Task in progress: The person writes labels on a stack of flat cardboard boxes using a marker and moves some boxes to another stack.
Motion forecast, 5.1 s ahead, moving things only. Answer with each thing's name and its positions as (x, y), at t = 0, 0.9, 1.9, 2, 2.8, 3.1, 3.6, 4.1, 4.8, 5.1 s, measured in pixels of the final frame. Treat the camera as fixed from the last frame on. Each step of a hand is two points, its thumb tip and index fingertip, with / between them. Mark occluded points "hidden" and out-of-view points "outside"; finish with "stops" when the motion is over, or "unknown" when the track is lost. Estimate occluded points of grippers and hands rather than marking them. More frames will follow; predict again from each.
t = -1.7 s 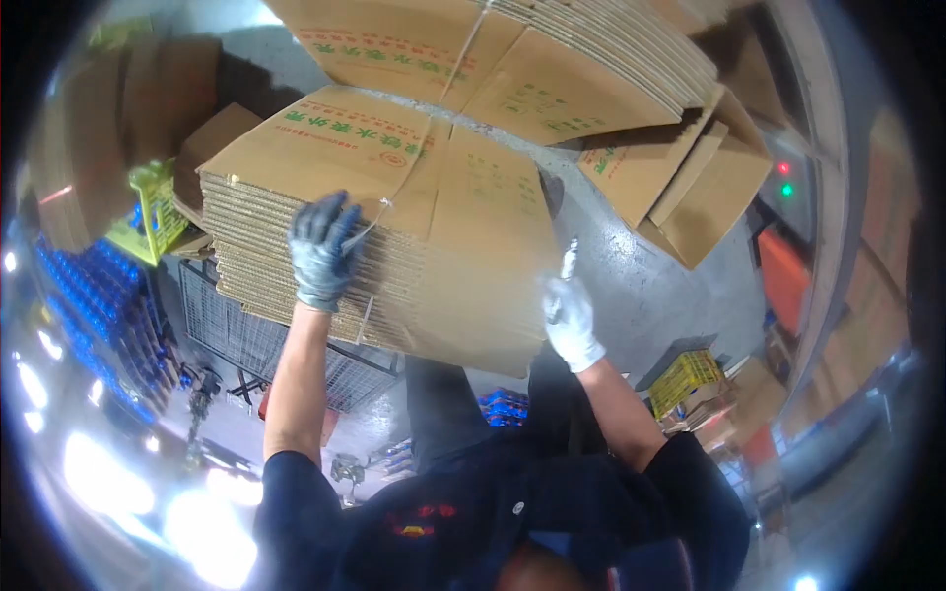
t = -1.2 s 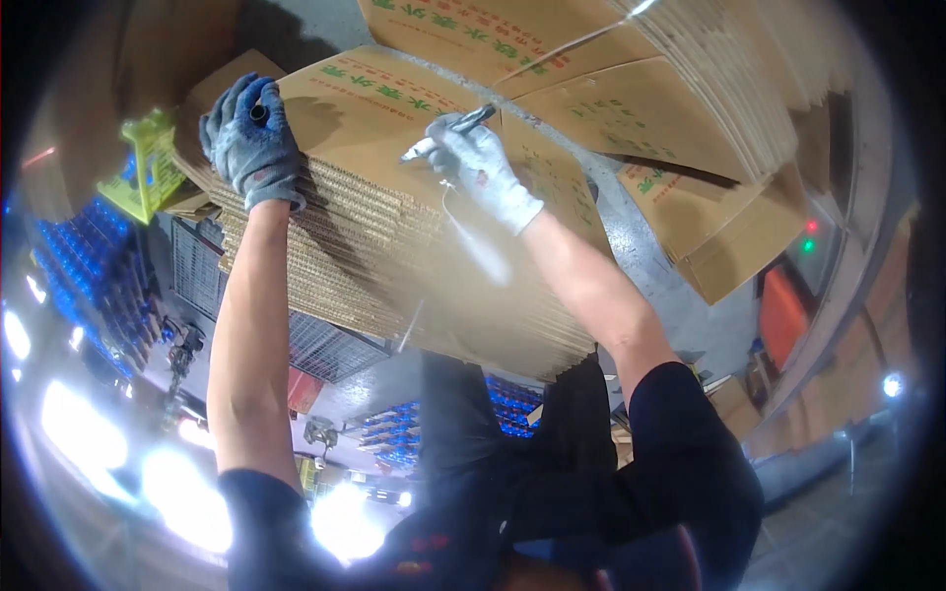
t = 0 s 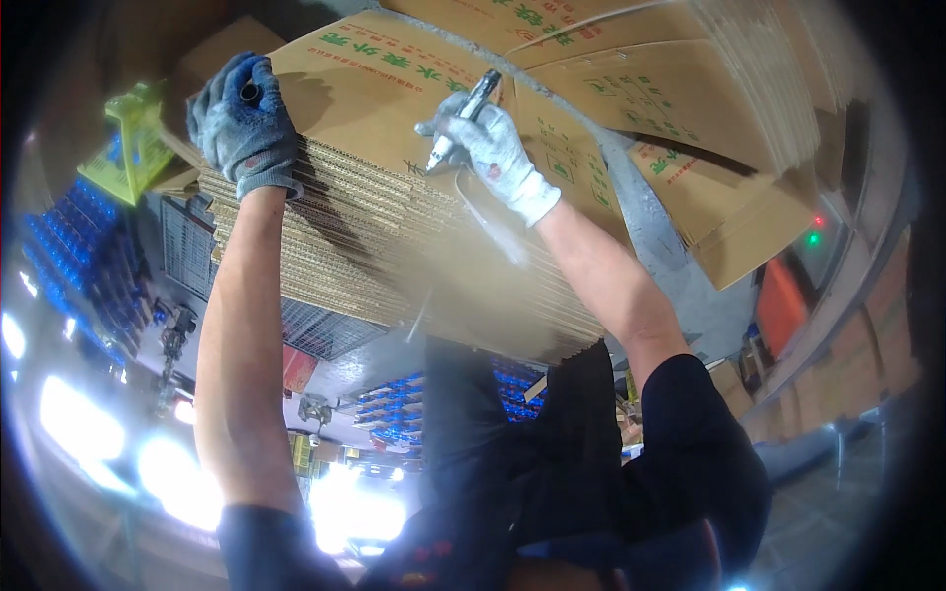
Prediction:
marker pen: (464, 120) (465, 109) (472, 105) (471, 103) (477, 112) (477, 120) (479, 164) (501, 126) (452, 130) (455, 130)
black marker cap: (250, 92) (250, 93) (248, 98) (248, 98) (245, 106) (245, 105) (255, 114) (257, 108) stops
flat printed cardboard box: (448, 136) (448, 136) (448, 136) (448, 136) (448, 136) (448, 136) (456, 127) (585, 82) (584, 93) (584, 93)
right hand: (434, 121)/(434, 122) (440, 106)/(443, 111) (445, 101)/(444, 106) (445, 99)/(444, 103) (455, 107)/(454, 114) (455, 115)/(457, 121) (445, 186)/(449, 160) (470, 136)/(463, 109) (425, 138)/(426, 137) (422, 140)/(427, 142)

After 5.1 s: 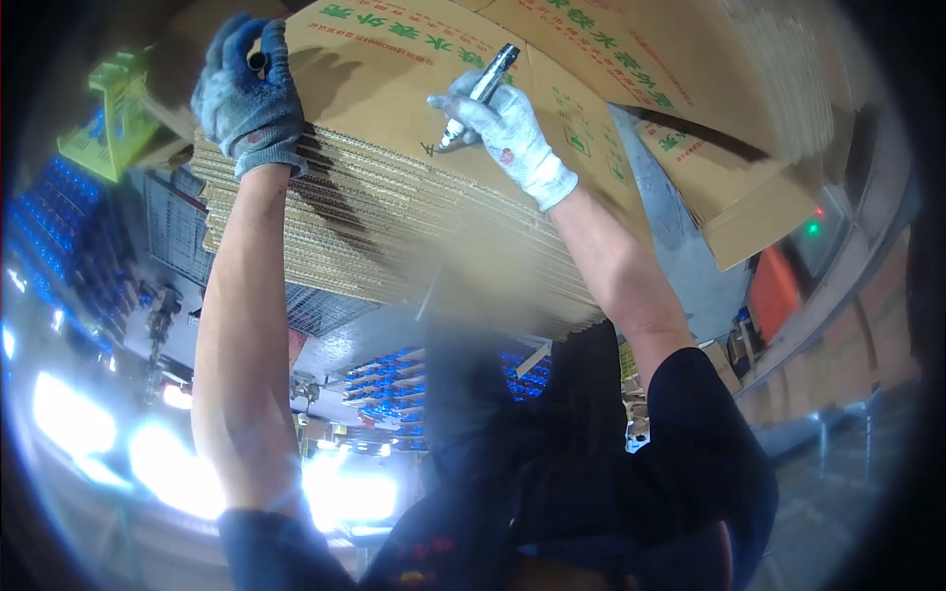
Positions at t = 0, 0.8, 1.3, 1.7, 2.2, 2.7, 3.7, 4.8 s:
marker pen: (477, 96) (472, 89) (472, 92) (475, 88) (472, 84) (481, 81) (512, 124) (458, 109)
black marker cap: (257, 62) (254, 66) (252, 67) (253, 68) (251, 69) (251, 71) (242, 87) (252, 77)
flat printed cardboard box: (440, 115) (440, 115) (440, 115) (440, 115) (440, 115) (440, 115) (450, 113) (630, 67)
left hand: (282, 29)/(261, 24) (276, 33)/(258, 30) (275, 34)/(258, 30) (277, 35)/(259, 30) (275, 37)/(256, 31) (277, 37)/(256, 31) (265, 38)/(239, 29) (274, 40)/(253, 37)
right hand: (441, 105)/(445, 107) (439, 97)/(441, 97) (442, 95)/(442, 96) (443, 86)/(448, 90) (445, 83)/(449, 88) (448, 85)/(453, 90) (465, 145)/(469, 128) (428, 121)/(432, 113)

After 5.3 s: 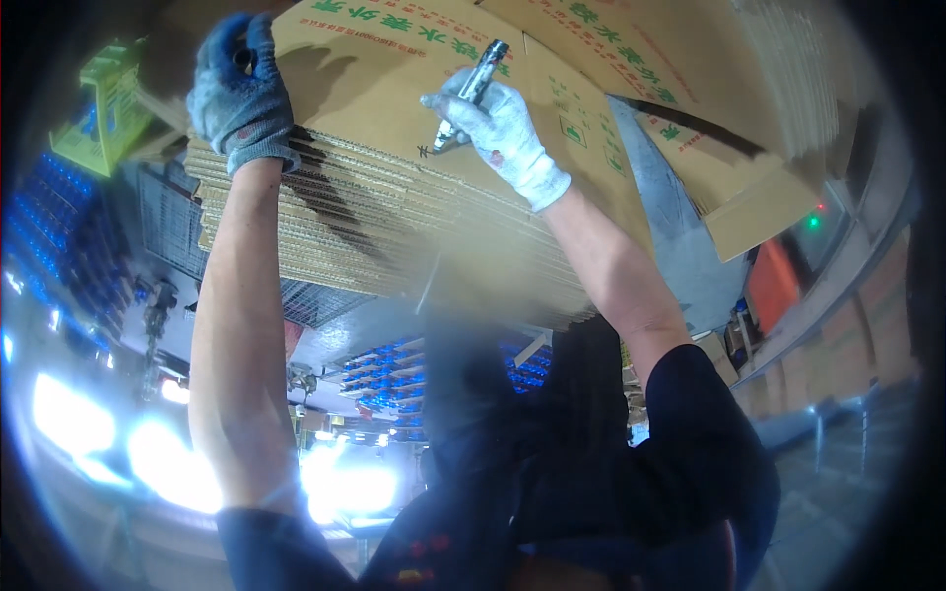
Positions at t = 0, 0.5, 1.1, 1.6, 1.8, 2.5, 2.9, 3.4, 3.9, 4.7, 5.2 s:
marker pen: (470, 93) (471, 92) (470, 83) (475, 84) (475, 79) (479, 78) (485, 77) (490, 87) (497, 156) (459, 117) (465, 109)
black marker cap: (244, 59) (244, 59) (243, 59) (245, 61) (244, 59) (243, 58) (244, 60) (243, 61) (241, 72) (237, 112) (236, 111)
flat printed cardboard box: (438, 109) (438, 109) (438, 109) (438, 109) (438, 109) (438, 109) (438, 109) (438, 109) (454, 104) (639, 72) (639, 72)
right hand: (435, 103)/(439, 101) (435, 99)/(439, 97) (441, 88)/(447, 88) (441, 87)/(447, 87) (441, 80)/(447, 83) (446, 78)/(452, 81) (453, 79)/(458, 81) (461, 87)/(468, 89) (471, 180)/(475, 149) (426, 127)/(429, 123) (429, 122)/(434, 120)

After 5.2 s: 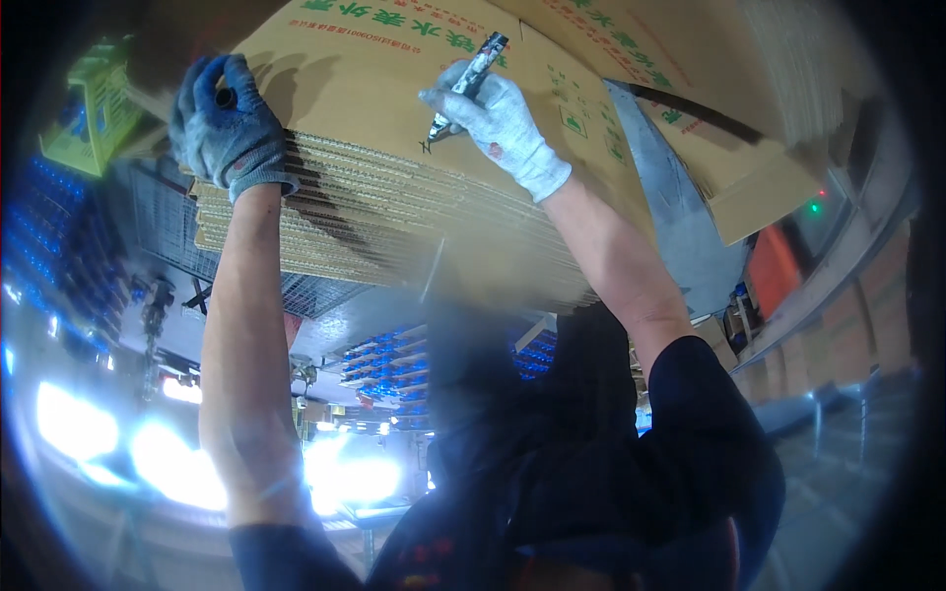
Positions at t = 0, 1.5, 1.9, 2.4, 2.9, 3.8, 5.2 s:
marker pen: (467, 87) (468, 84) (470, 77) (479, 72) (478, 71) (502, 97) (471, 104)
right hand: (430, 100)/(435, 99) (436, 87)/(443, 90) (439, 83)/(446, 84) (441, 77)/(447, 81) (443, 76)/(451, 80) (467, 101)/(473, 101) (436, 121)/(439, 115)

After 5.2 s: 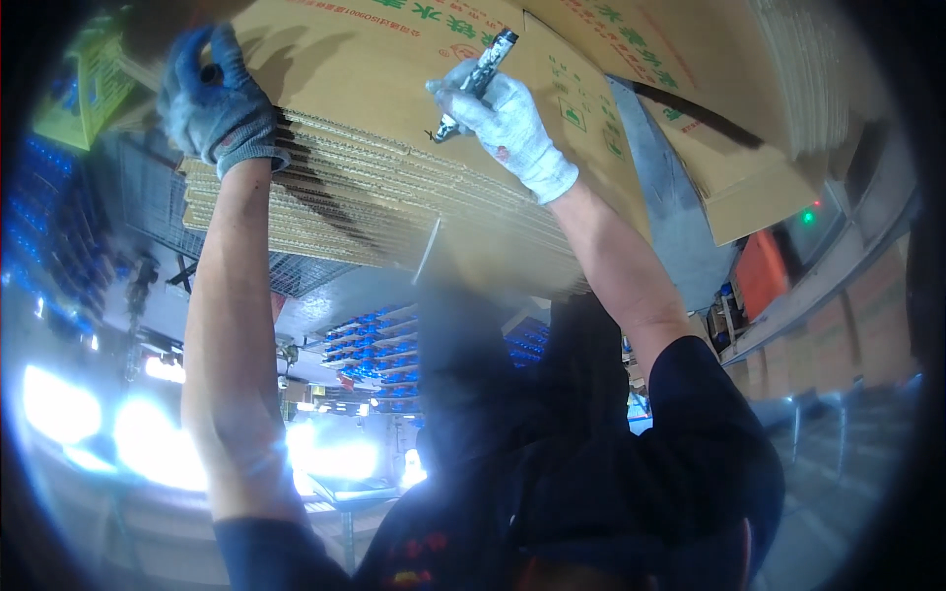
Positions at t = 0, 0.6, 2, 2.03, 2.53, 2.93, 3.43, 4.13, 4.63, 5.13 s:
marker pen: (476, 84) (477, 85) (487, 71) (485, 70) (490, 65) (484, 64) (497, 69) (513, 72) (639, 98) (460, 87)
flat printed cardboard box: (432, 92) (432, 92) (432, 92) (432, 92) (432, 92) (432, 92) (432, 92) (439, 87) (660, 37) (624, 45)
right hand: (438, 98)/(441, 93) (440, 97)/(442, 96) (446, 80)/(452, 78) (446, 78)/(452, 75) (452, 64)/(457, 68) (450, 63)/(456, 65) (461, 67)/(466, 70) (477, 73)/(480, 70) (557, 75)/(564, 37) (424, 99)/(427, 98)

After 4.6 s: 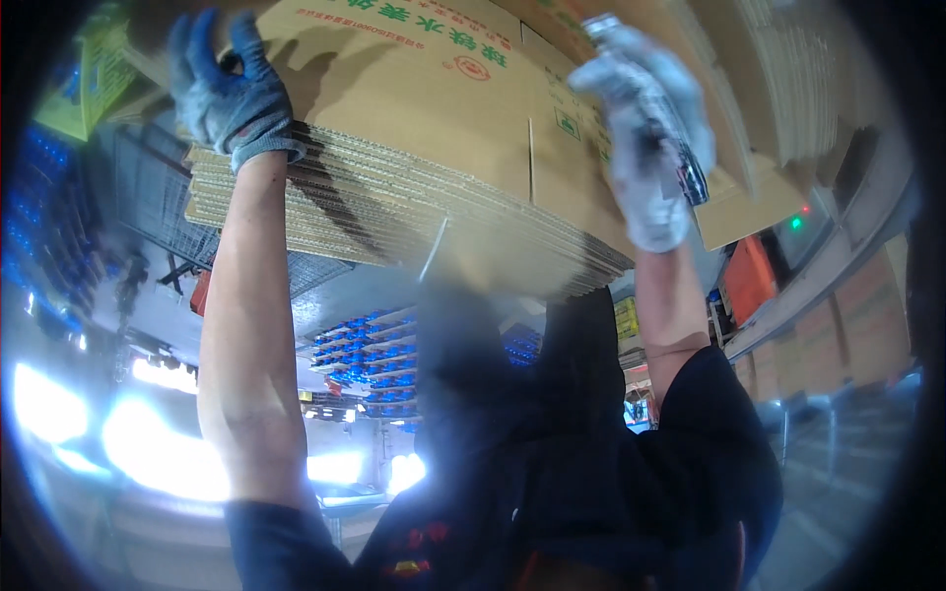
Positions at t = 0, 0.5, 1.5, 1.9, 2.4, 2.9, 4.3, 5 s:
marker pen: (650, 109) (473, 91) (476, 90) (479, 83) (482, 85) (483, 77) (495, 90) (513, 157)
flat printed cardboard box: (665, 52) (635, 60) stops
left hand: (253, 16)/(212, 13) (252, 16)/(231, 19) stops
right hand: (576, 85)/(585, 50) (438, 101)/(440, 100) (445, 95)/(445, 100) (442, 90)/(442, 95) (448, 87)/(449, 90) (446, 80)/(451, 84) (463, 90)/(466, 96) (489, 165)/(491, 141)

